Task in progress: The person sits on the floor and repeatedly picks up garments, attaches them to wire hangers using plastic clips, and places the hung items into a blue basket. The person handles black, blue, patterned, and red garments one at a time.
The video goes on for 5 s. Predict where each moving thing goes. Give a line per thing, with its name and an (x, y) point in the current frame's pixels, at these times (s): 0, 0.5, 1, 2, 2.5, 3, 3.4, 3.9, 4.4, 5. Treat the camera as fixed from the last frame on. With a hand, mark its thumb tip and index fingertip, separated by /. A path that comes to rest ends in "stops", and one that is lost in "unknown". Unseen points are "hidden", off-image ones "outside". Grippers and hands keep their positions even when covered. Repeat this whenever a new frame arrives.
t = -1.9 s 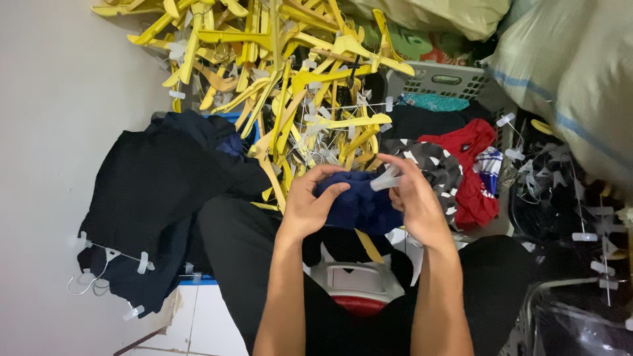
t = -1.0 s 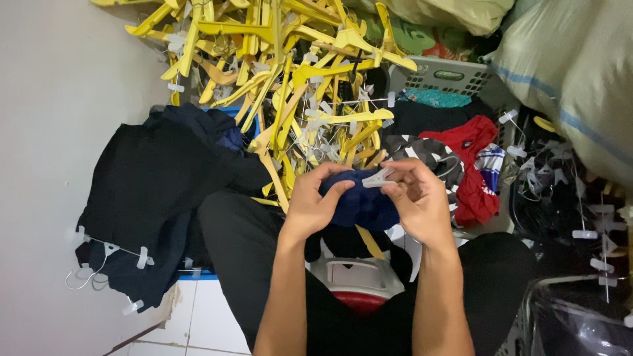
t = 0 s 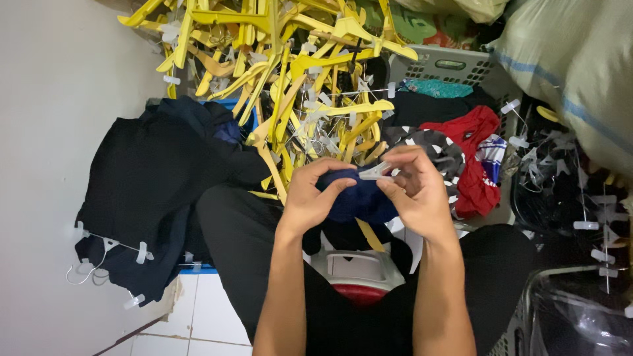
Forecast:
navy blue shorts: (360, 198) (357, 198) (360, 201) (344, 182) (344, 195) (346, 186) (341, 191) (327, 194) (354, 193) (357, 196)
wire clip hanger: (384, 182) (379, 183) (378, 186) (399, 142) (424, 195) (351, 147) (347, 149) (346, 155) (354, 159) (354, 158)
left hand: (351, 182)/(351, 171) (346, 178)/(345, 166) (355, 187)/(355, 177) (313, 153)/(315, 151) (328, 173)/(333, 171) (263, 157)/(272, 152) (255, 160)/(268, 157) (256, 161)/(266, 157) (267, 162)/(279, 161) (272, 156)/(252, 138)
right hand: (379, 185)/(388, 162) (371, 185)/(384, 178) (378, 186)/(395, 186) (369, 197)/(371, 169) (369, 185)/(372, 165) (419, 173)/(419, 161) (410, 176)/(409, 179) (382, 208)/(383, 192) (434, 178)/(440, 179) (434, 169)/(424, 167)

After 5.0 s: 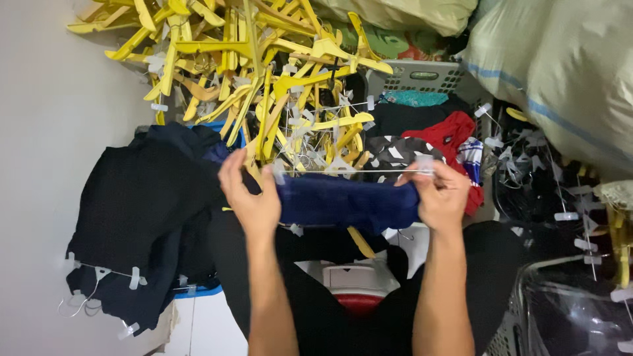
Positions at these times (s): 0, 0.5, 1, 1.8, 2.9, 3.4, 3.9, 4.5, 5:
navy blue shorts: (346, 204) (311, 210) (349, 211) (357, 213) (290, 224) (289, 224) (304, 216) (294, 228) (287, 228)
wire clip hanger: (341, 168) (321, 196) (311, 195) (297, 203) (284, 205) (292, 205) (314, 200) (297, 207) (291, 211)
left hand: (263, 170)/(244, 154) (369, 188)/(371, 167) (342, 176)/(337, 161) (361, 182)/(355, 168) (345, 181)/(344, 170) (356, 184)/(355, 170) (362, 182)/(367, 167) (353, 175)/(354, 172) (357, 182)/(357, 179)
right hand: (416, 174)/(408, 173) (370, 188)/(367, 181) (365, 207)/(368, 179) (377, 192)/(377, 181) (365, 195)/(366, 189) (374, 192)/(376, 187) (373, 195)/(375, 187) (366, 187)/(369, 185) (368, 192)/(372, 187)

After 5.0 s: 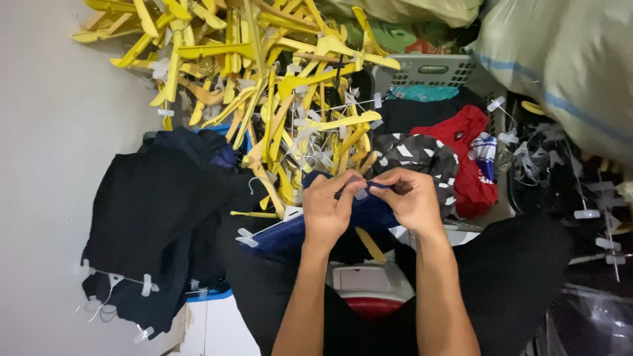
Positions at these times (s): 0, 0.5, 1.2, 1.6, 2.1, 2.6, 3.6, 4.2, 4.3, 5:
navy blue shorts: (292, 229) (293, 226) (381, 197) (370, 195) (352, 205) (351, 207) (358, 205) (352, 200) (353, 197) (352, 184)
wire clip hanger: (295, 214) (304, 206) (390, 162) (388, 163) (375, 183) (363, 185) (383, 183) (360, 178) (362, 170) (348, 145)
left hand: (362, 182)/(362, 178) (386, 202)/(379, 180) (303, 181)/(298, 162) (325, 180)/(322, 169) (354, 190)/(348, 177) (343, 192)/(341, 182) (349, 185)/(345, 171) (309, 174)/(306, 168) (286, 171)/(285, 167) (304, 174)/(268, 154)
right hand: (374, 189)/(378, 185) (368, 215)/(363, 205) (479, 166)/(459, 169) (459, 153)/(469, 145) (369, 179)/(365, 164) (360, 188)/(359, 180) (374, 183)/(374, 168) (394, 186)/(391, 171) (424, 172)/(420, 166) (402, 167)/(398, 161)

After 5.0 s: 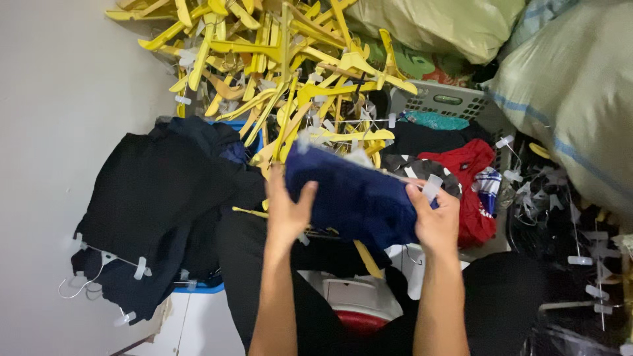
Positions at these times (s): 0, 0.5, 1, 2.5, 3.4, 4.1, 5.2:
navy blue shorts: (354, 198) (342, 164) (371, 174) (171, 192) stops
wire clip hanger: (360, 160) (313, 142) (342, 145) (124, 259) stops
left hand: (313, 182)/(280, 159) (335, 188)/(331, 162) (316, 197)/(321, 182) (296, 192)/(289, 189) (290, 199)/(288, 193) (299, 203)/(299, 197) (328, 206)/(327, 207)
right hand: (409, 188)/(405, 182) (341, 232)/(343, 189) (353, 216)/(355, 206) (327, 197)/(327, 174) (323, 185)/(323, 183) (325, 186)/(325, 182) (323, 188)/(320, 183)

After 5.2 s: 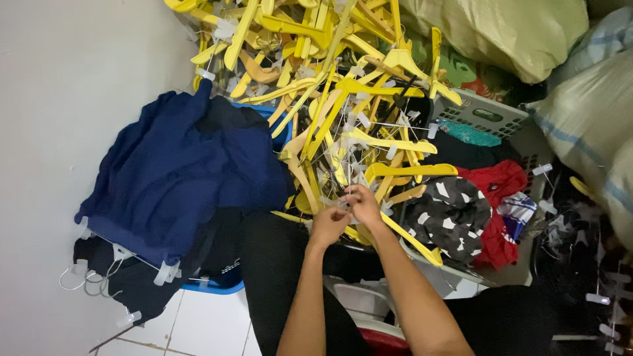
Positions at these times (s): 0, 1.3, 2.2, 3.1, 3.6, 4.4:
left hand: (351, 216)/(349, 216) (345, 211)/(344, 214) (343, 210)/(345, 212) (347, 202)/(343, 194) (344, 200)/(333, 184) (321, 192)/(321, 174)
right hand: (346, 194)/(344, 188) (358, 192)/(361, 183) (357, 197)/(358, 197) (360, 199)/(362, 200) (352, 193)/(352, 191) (359, 197)/(369, 179)

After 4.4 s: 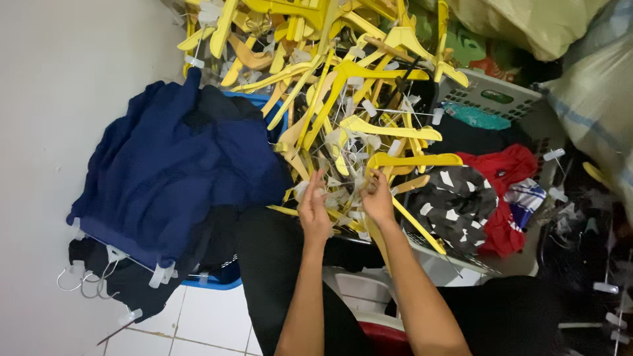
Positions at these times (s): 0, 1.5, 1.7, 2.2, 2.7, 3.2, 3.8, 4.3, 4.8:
wire clip hanger: (344, 190) (434, 222) (425, 212) (402, 191) (439, 160) (511, 223) (540, 250) (545, 243) (472, 219)
gray and white patterned garment: (455, 206) (455, 206) (455, 206) (444, 205) (524, 262) (495, 268) (448, 270) (347, 207) (377, 242)
left hand: (317, 190)/(317, 170) (384, 230)/(391, 237) (377, 224)/(384, 229) (364, 214)/(374, 220) (381, 218)/(394, 215) (428, 262)/(433, 263) (418, 264)/(428, 253) (330, 227)/(349, 211) (385, 251)/(396, 229)
right hand: (360, 189)/(371, 170) (412, 227)/(407, 214) (425, 221)/(427, 207) (417, 212)/(423, 209) (593, 290)/(560, 261) (501, 243)/(477, 224) (537, 264)/(515, 267) (539, 261)/(522, 267) (418, 247)/(443, 219)

